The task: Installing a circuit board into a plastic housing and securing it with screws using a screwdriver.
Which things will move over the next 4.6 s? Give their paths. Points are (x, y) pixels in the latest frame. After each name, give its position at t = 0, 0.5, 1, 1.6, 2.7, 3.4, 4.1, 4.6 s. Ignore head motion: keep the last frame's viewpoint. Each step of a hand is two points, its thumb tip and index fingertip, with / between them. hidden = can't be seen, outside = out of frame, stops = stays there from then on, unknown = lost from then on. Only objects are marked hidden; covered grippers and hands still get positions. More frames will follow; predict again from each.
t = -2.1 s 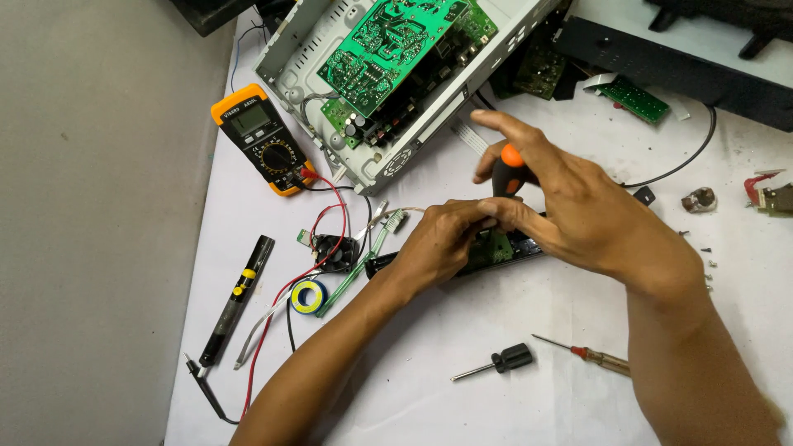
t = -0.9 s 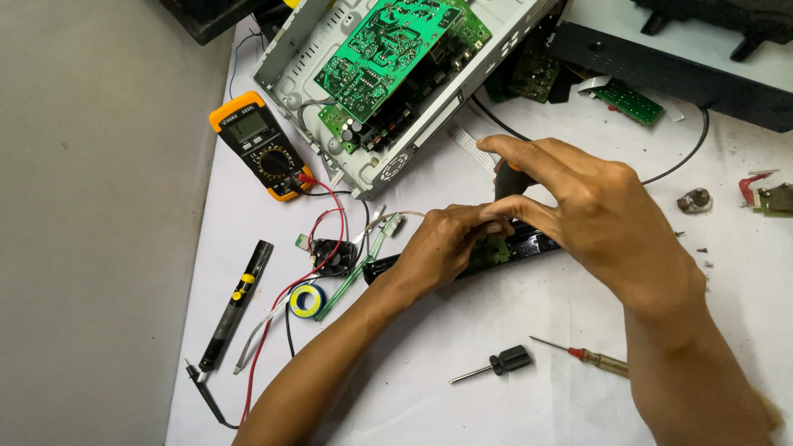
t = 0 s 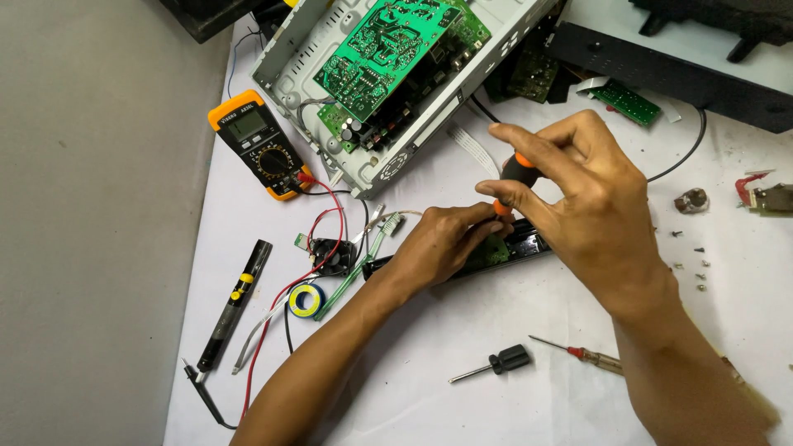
orange and black screwdriver: (515, 181) (502, 195) (505, 191) (504, 188) (508, 179) (769, 239) (720, 260) (742, 271)
left hand: (498, 227)/(508, 222) (503, 230)/(497, 224) (508, 232)/(493, 228) (506, 233)/(498, 216) (491, 243)/(493, 207) (492, 238)/(497, 233) (411, 212)/(407, 218) (377, 229)/(379, 231)
right hand: (483, 188)/(496, 132) (494, 193)/(481, 154) (512, 181)/(483, 147) (489, 201)/(480, 160) (505, 187)/(469, 164) (735, 228)/(761, 234) (702, 254)/(711, 258) (721, 268)/(726, 265)

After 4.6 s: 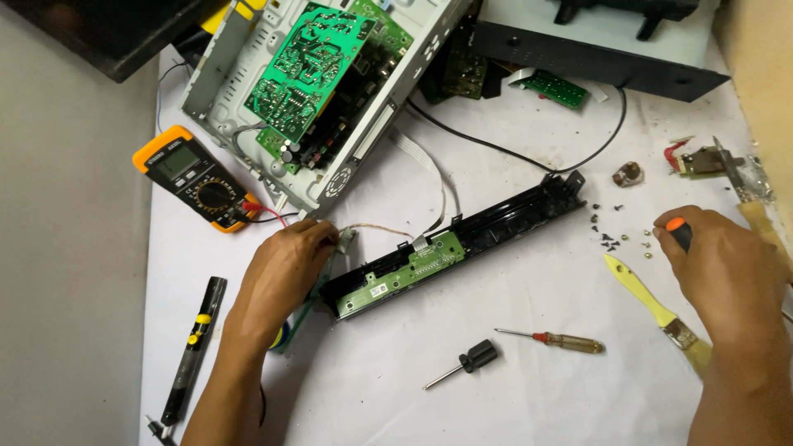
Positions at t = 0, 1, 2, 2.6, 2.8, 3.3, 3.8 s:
orange and black screwdriver: (680, 233) (672, 243) (668, 244) (663, 240) (663, 240) (667, 232) hidden
left hand: (330, 245)/(333, 247) (327, 246)/(334, 247) (321, 259)/(320, 255) (316, 249)/(320, 246) (329, 245)/(332, 238) (330, 243)/(327, 244) (374, 309)/(378, 304)
right hand: (661, 233)/(666, 229) (651, 243)/(657, 239) (641, 239)/(644, 235) (633, 239)/(635, 234) (635, 239)/(637, 233) (642, 232)/(644, 228) (622, 240)/(625, 233)

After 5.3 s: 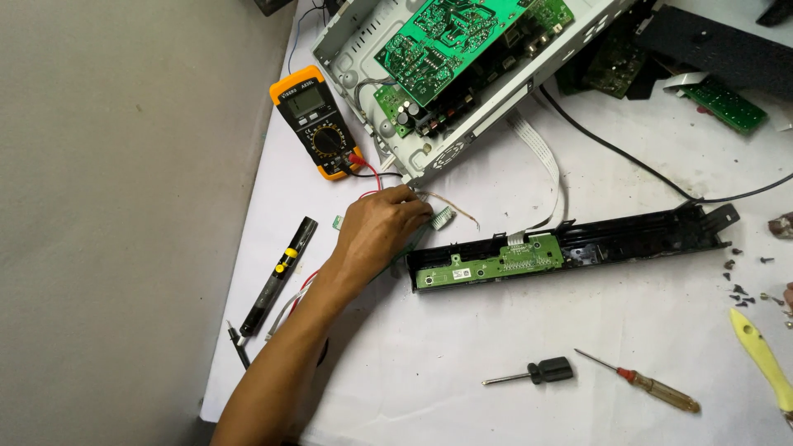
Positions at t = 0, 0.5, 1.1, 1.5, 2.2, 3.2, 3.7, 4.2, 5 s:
orange and black screwdriver: hidden hidden (785, 337) (680, 430) (636, 380) (636, 394) (599, 357) (593, 269) (523, 223)
small screw: hidden hidden hidden hidden (478, 346) (472, 349) (469, 350) (463, 262) (448, 253)
left hand: (425, 216)/(428, 215) (417, 209)/(425, 206) (385, 227)/(387, 222) (478, 350)/(484, 343) (471, 340)/(475, 334) (464, 352)/(465, 345) (449, 345)/(453, 332) (418, 313)/(411, 275) (428, 288)/(419, 248)

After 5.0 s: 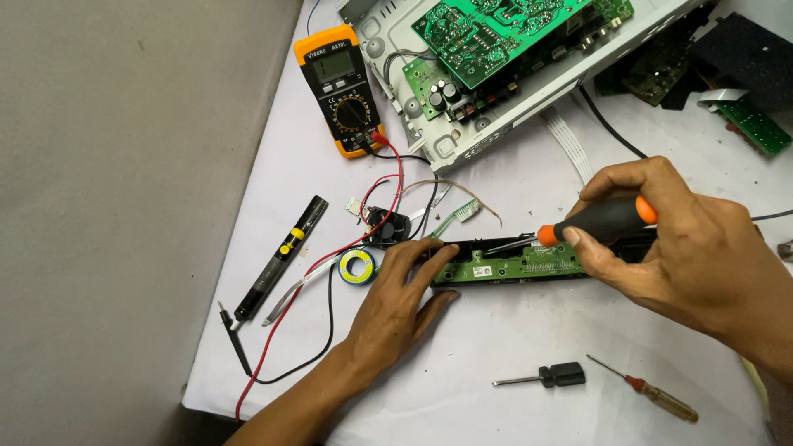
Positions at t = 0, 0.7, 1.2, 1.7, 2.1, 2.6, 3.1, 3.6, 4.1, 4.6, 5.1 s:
orange and black screwdriver: (570, 230) (532, 229) (496, 209) (504, 219) (511, 212) (506, 210) (510, 204) (507, 207) stops
left hand: (455, 289)/(452, 246) (452, 283)/(453, 267) stops
right hand: (579, 243)/(601, 202) (547, 255)/(539, 211) (490, 218)/(500, 187) (496, 216)/(532, 180) (503, 221)/(521, 177) (502, 235)/(506, 188) (502, 228)/(524, 195) (497, 229)/(525, 191) (493, 224)/(523, 193) (496, 218)/(542, 193) (489, 220)/(542, 198)

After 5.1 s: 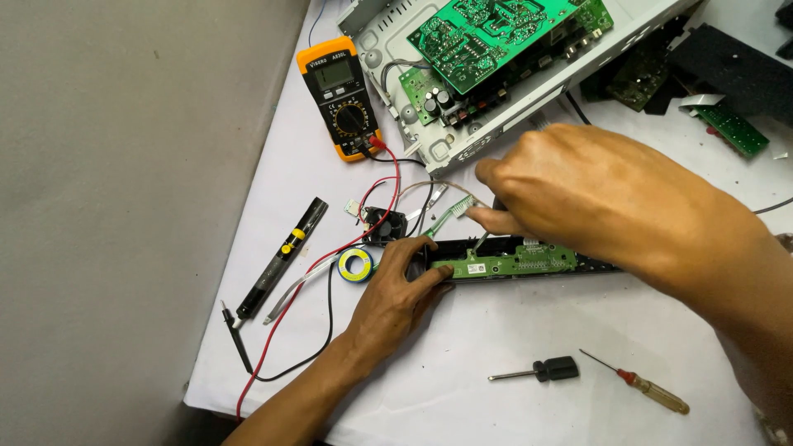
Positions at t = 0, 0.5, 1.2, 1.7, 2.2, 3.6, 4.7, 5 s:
orange and black screwdriver: (497, 208) (499, 205) (497, 206) (491, 210) (507, 203) (554, 252) (552, 260) (543, 270)
left hand: (442, 279)/(449, 266) (444, 279)/(450, 265) (443, 278)/(447, 265) (442, 279)/(448, 265) (449, 282)/(447, 266) (434, 270)/(434, 254) (439, 270)/(437, 259) (440, 278)/(444, 262)
right hand: (481, 217)/(530, 195) (480, 218)/(519, 197) (479, 211)/(525, 192) (478, 233)/(499, 205) (491, 221)/(516, 196) (559, 254)/(571, 234) (560, 269)/(562, 245) (546, 288)/(540, 263)

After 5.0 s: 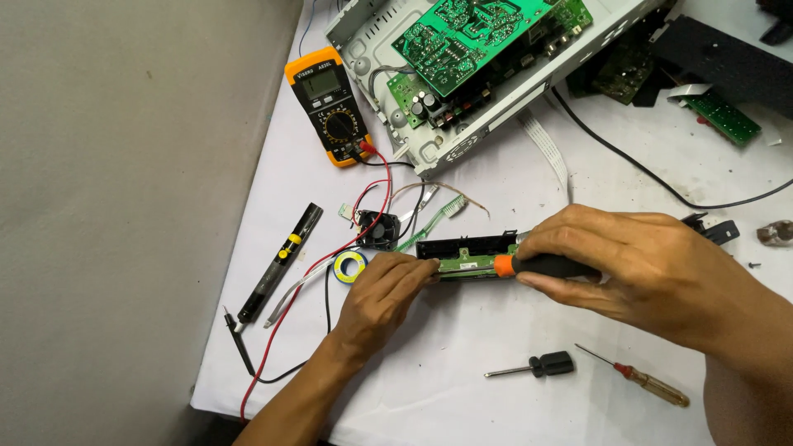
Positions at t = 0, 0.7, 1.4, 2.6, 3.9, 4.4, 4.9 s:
orange and black screwdriver: (520, 265) (499, 287) (507, 246) (609, 289) (657, 254) (635, 267) (575, 280)
left hand: (429, 277)/(432, 261) (433, 274)/(433, 254) (446, 293)/(427, 237) (421, 277)/(452, 274) (411, 280)/(467, 271) (412, 280)/(466, 271) (418, 279)/(468, 271)
right hand: (524, 283)/(516, 258) (507, 316)/(494, 277) (509, 262)/(516, 222) (608, 317)/(634, 264) (658, 266)/(693, 224) (637, 284)/(671, 234) (573, 296)/(595, 262)

